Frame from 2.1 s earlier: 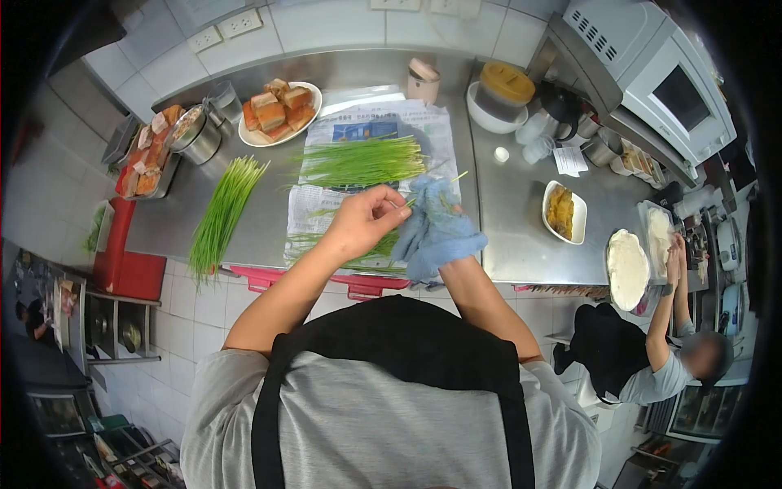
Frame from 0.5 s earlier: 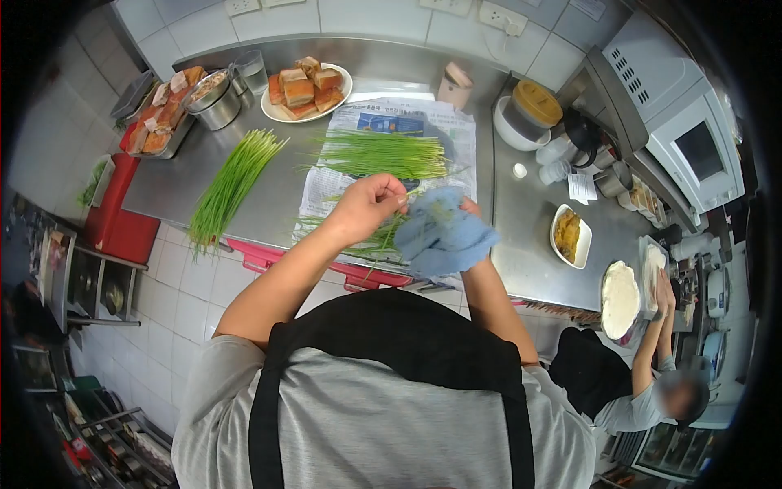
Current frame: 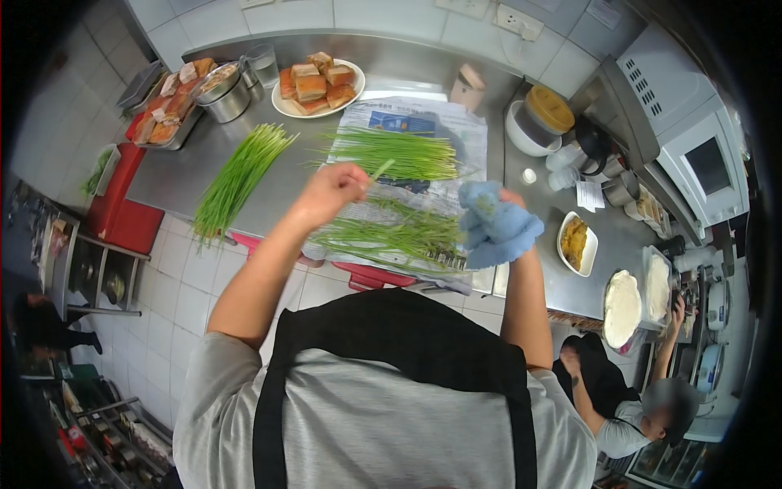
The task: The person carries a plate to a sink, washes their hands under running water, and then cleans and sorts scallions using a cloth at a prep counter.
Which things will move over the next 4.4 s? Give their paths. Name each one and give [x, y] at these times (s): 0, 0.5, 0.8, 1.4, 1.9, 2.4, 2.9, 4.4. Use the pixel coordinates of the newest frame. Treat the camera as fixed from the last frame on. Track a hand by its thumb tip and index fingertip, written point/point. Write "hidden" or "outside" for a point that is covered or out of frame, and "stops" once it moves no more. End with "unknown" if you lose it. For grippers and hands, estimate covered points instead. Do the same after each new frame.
blue cloth: [496, 225] [491, 224] [489, 228] [432, 230] [481, 207] [504, 207] [496, 200] [526, 229]
single scallion: [351, 193] [283, 151] [340, 194] [384, 198] [240, 164] hidden hidden hidden
left hand: [363, 187]/[363, 185] [295, 151]/[299, 147] [357, 186]/[363, 169] [395, 194]/[399, 176] [264, 150]/[263, 143] [390, 159]/[396, 148] [484, 189]/[481, 173] [525, 272]/[549, 269]
right hand: [485, 194]/[477, 193] [483, 198]/[485, 182] [485, 199]/[485, 186] [415, 205]/[416, 198] [457, 180]/[463, 172] [549, 196]/[523, 175] [520, 189]/[503, 173] [502, 221]/[493, 203]

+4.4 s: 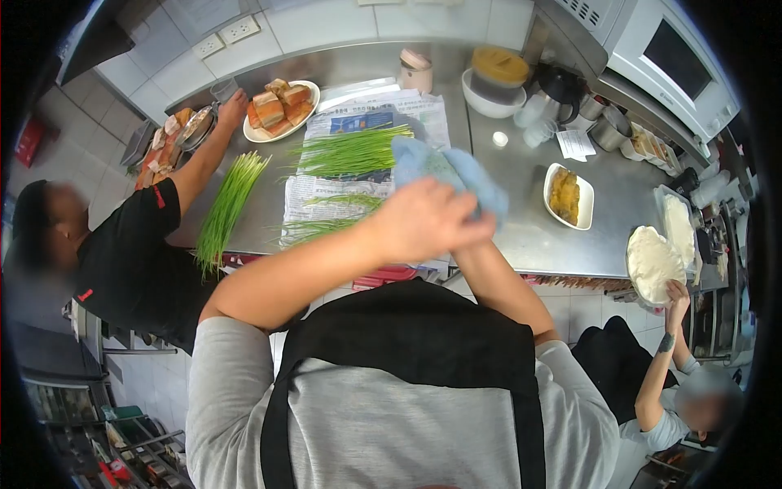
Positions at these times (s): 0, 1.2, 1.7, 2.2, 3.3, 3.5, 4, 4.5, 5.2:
blue cloth: [455, 178] [452, 216] [458, 217] [463, 213] [472, 212] [463, 196] [422, 170] [407, 182] [384, 197]
single scallion: hidden hidden hidden hidden [363, 129] [358, 110] [380, 154] [351, 191] [343, 189]
left hand: [457, 223]/[483, 212] [368, 153]/[371, 141] [376, 150]/[378, 140] [374, 131]/[376, 132] [380, 124]/[380, 118] [374, 106]/[377, 103] [386, 153]/[384, 153] [355, 193]/[353, 195] [340, 192]/[336, 189]
right hand: [437, 180]/[423, 165] [437, 209]/[442, 187] [437, 223]/[432, 200] [439, 227]/[439, 194] [440, 209]/[438, 193] [434, 183]/[431, 171] [397, 149]/[397, 145] [386, 159]/[385, 145] [361, 180]/[366, 184]

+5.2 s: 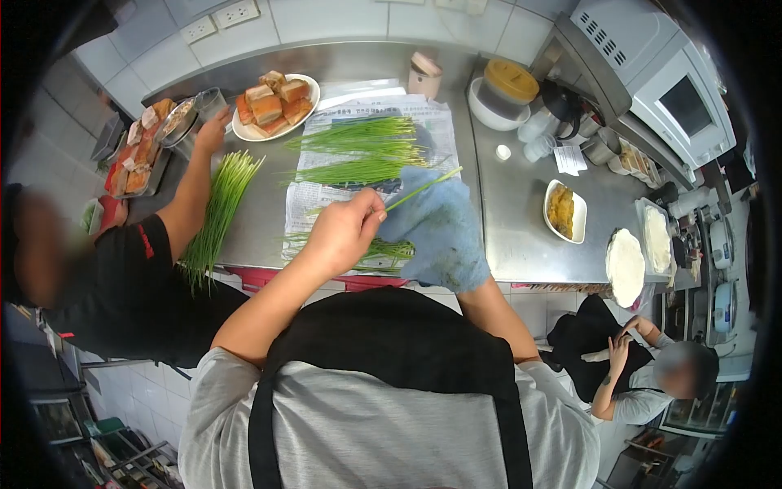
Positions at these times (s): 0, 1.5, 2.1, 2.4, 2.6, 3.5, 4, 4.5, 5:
blue cloth: [437, 229] [459, 219] [485, 222] [492, 224] [491, 216] [477, 211] [453, 218] [461, 228] [465, 232]
single scallion: hidden hidden hidden [366, 133] [374, 120] [389, 202] [380, 226] [205, 208] hidden
left hand: [378, 215]/[374, 211] [281, 163]/[280, 149] [379, 137]/[380, 136] [377, 135]/[379, 131] [390, 117]/[390, 114] [393, 201]/[390, 205] [390, 216]/[384, 213] [215, 186]/[206, 179] [235, 203]/[213, 172]
right hand: [413, 208]/[418, 213] [451, 195]/[458, 181] [459, 242]/[457, 217] [465, 247]/[462, 218] [462, 202]/[464, 185] [450, 189]/[453, 179] [432, 184]/[442, 185] [455, 191]/[457, 186] [447, 217]/[447, 202]

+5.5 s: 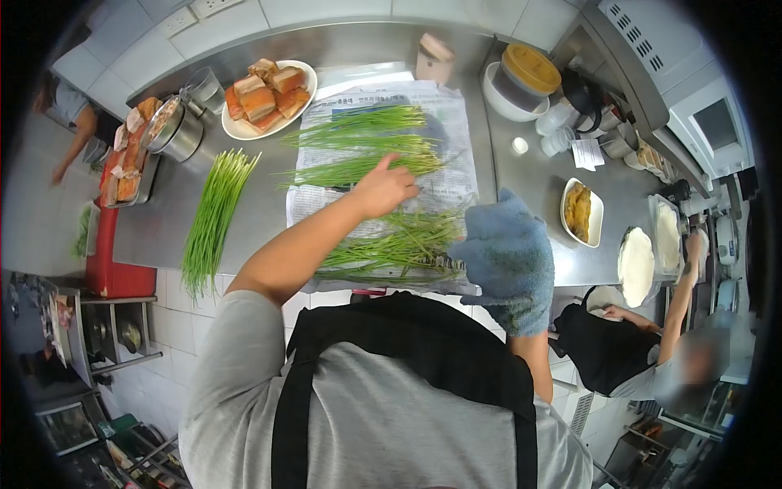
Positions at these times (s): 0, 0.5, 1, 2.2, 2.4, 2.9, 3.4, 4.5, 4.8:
blue cloth: [506, 260] [532, 261] [537, 262] [493, 265] [488, 271] [426, 279] [372, 255] [388, 254] [386, 263]
single scallion: hidden hidden hidden hidden [376, 133] [306, 138] [340, 214] [356, 233] [355, 234]
left hand: [399, 200]/[412, 193] [394, 152]/[398, 142] [398, 156]/[394, 155] [401, 139]/[403, 134] [399, 135]/[401, 129] [320, 118]/[328, 113] [355, 213]/[356, 214] [358, 199]/[356, 193] [369, 202]/[362, 199]
right hand: [482, 258]/[479, 247] [511, 263]/[507, 253] [518, 258]/[516, 234] [464, 257]/[469, 253] [454, 258]/[458, 252] [396, 247]/[401, 233] [357, 202]/[355, 200] [350, 203]/[344, 200] [356, 203]/[350, 200]

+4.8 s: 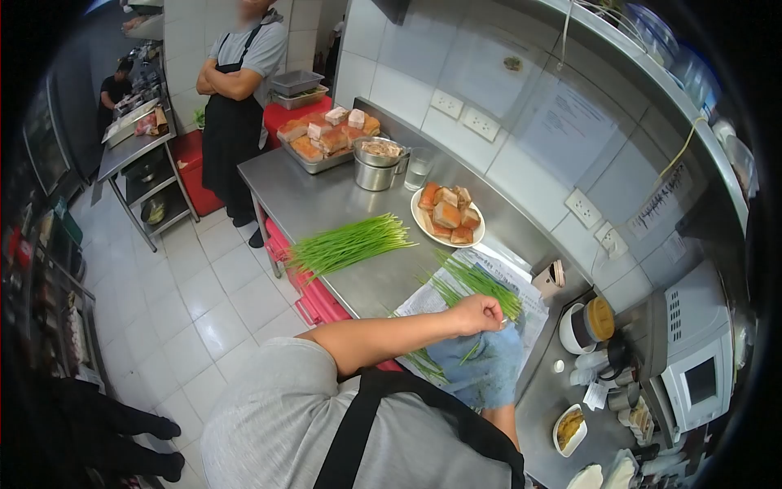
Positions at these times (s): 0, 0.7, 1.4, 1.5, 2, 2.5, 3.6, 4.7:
blue cloth: [481, 366] [530, 380] [511, 394] [509, 396] [520, 399] [530, 415] [519, 399] [509, 411]
single scallion: hidden hidden hidden hidden hidden [484, 315] [503, 374] [502, 375]
left hand: [502, 328]/[498, 325] [431, 149]/[428, 151] [385, 246]/[385, 212] [381, 255]/[382, 217] [462, 293]/[469, 285] [492, 320]/[492, 319] [510, 372]/[505, 377] [504, 374]/[501, 379]
right hand: [496, 324]/[492, 320] [514, 372]/[519, 366] [502, 381]/[513, 366] [500, 386]/[513, 369] [506, 392]/[523, 372] [517, 404]/[535, 387] [526, 371]/[522, 367] [524, 380]/[520, 386]

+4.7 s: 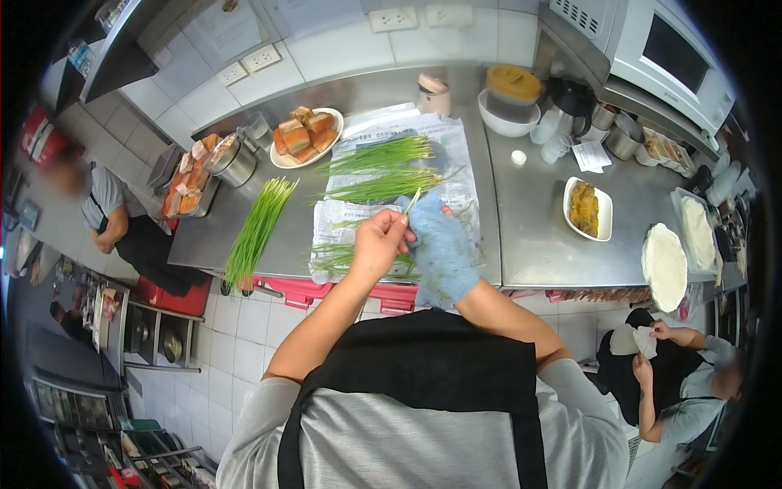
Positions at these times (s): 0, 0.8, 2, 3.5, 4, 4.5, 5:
blue cloth: [441, 249] [450, 218] [425, 236] [436, 216] [430, 239] [421, 225] [389, 236]
single scallion: [398, 221] [393, 227] [397, 227] [402, 209] [315, 154] [228, 176] hidden
left hand: [404, 218]/[409, 224] [398, 220]/[405, 227] [391, 148]/[387, 154] [411, 146]/[411, 149] [234, 106]/[240, 106] [233, 152]/[232, 153] [278, 215]/[258, 193]
right hand: [423, 207]/[428, 215] [439, 183]/[437, 181] [397, 202]/[407, 190] [410, 173]/[415, 168] [407, 201]/[402, 195] [393, 204]/[391, 190] [379, 216]/[383, 196]

